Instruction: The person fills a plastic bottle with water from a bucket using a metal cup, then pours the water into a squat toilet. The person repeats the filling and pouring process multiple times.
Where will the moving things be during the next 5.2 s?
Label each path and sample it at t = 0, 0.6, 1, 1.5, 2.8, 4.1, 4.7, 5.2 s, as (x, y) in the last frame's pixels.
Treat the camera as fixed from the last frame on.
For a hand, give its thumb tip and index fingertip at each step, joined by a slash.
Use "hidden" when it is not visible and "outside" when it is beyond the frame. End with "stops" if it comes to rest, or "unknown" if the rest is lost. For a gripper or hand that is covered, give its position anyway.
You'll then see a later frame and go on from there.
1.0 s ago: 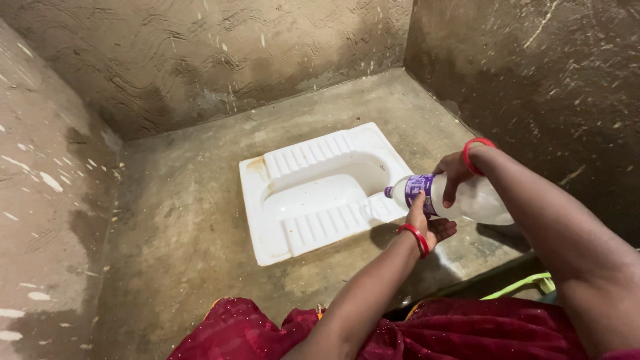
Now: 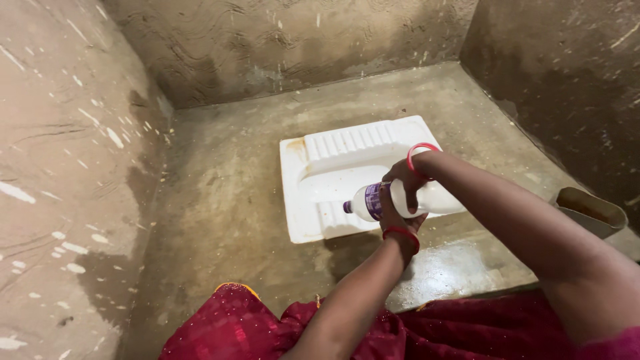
plastic bottle with purple label: (406, 199) (382, 194) (369, 186) (364, 174) (378, 178) (408, 181) (418, 184) (401, 188)
left hand: (381, 190)/(396, 192) (356, 190)/(368, 196) (343, 180)/(356, 185) (337, 160)/(349, 170) (357, 152)/(365, 169) (395, 155)/(391, 170) (408, 155)/(413, 163) (401, 165)/(402, 168)
right hand: (417, 210)/(387, 191) (392, 211)/(377, 174) (376, 203)/(375, 179) (360, 195)/(378, 176) (367, 190)/(382, 176) (396, 191)/(418, 180) (405, 193)/(427, 183) (397, 200)/(417, 195)

